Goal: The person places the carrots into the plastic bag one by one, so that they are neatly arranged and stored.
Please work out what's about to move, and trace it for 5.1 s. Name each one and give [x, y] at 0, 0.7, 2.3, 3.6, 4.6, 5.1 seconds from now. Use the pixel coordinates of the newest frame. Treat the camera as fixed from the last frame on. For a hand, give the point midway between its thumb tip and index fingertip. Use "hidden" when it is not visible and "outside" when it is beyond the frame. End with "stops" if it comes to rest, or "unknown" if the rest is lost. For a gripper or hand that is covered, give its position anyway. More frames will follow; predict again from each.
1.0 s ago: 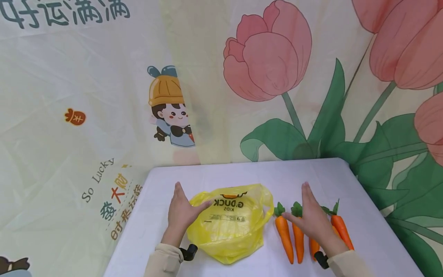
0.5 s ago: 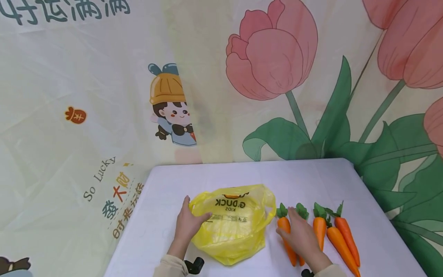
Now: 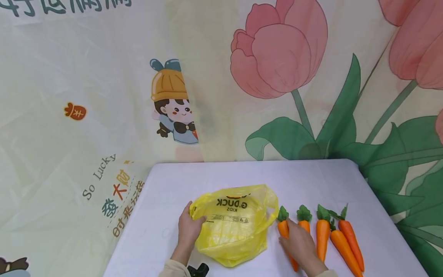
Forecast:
orange toy carrot: [287, 237] [286, 258] [217, 226] [216, 223] stops
right hand: [272, 227] [267, 251] [205, 221] [211, 219] [277, 204] [289, 219]

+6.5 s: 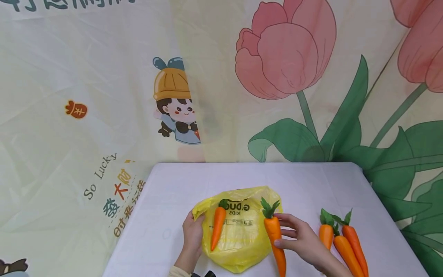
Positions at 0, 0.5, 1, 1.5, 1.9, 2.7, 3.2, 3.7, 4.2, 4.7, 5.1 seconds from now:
orange toy carrot: [275, 237] [230, 213] [226, 213] [227, 226] [233, 227] [228, 226] stops
orange toy carrot: [326, 238] [326, 238] [326, 238] [326, 238] [326, 238] [326, 238] [326, 238] [326, 238] [326, 238] [325, 239] [319, 246]
right hand: [260, 224] [221, 200] [217, 205] [215, 220] [221, 221] [221, 218] [239, 223] [285, 210] [305, 222] [310, 234] [304, 241]

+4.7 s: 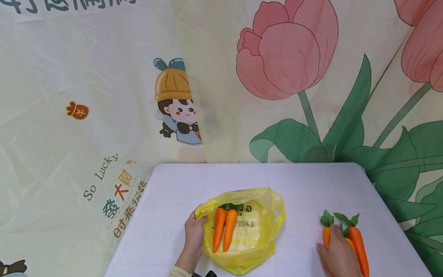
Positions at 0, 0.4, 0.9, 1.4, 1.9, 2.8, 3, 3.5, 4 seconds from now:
orange toy carrot: [327, 241] [321, 248] [298, 252] [254, 240] [231, 218] [237, 228] [241, 227] stops
right hand: [312, 235] [306, 243] [280, 244] [239, 227] [222, 206] [224, 224] [229, 220] [232, 216] [249, 213]

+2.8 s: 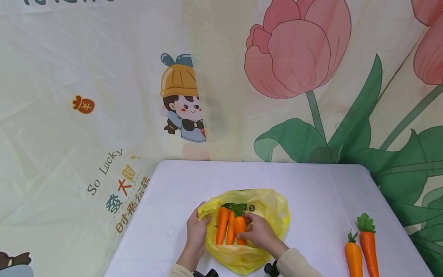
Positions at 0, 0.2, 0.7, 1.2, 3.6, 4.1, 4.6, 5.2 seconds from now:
orange toy carrot: [354, 259] [354, 259] [354, 259] [354, 259] [337, 262] [311, 255] [269, 232] [243, 214]
right hand: [227, 223] [232, 219] [235, 215] [253, 212] [322, 261] [294, 244] [257, 216] [234, 201]

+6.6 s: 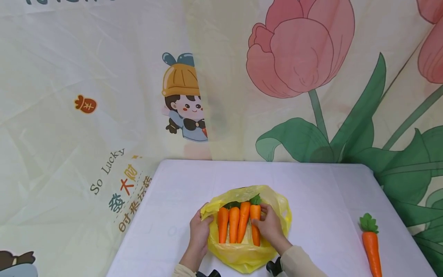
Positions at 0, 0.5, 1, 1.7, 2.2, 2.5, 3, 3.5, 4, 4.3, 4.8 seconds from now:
dark orange toy carrot: [372, 251] [372, 251] [372, 251] [372, 251] [372, 251] [372, 251] [371, 249] [365, 250] [319, 239] [279, 225] [252, 215]
right hand: [244, 210] [245, 210] [244, 211] [326, 234] [353, 230] [351, 238] [351, 243] [348, 244] [299, 223] [265, 209] [245, 199]

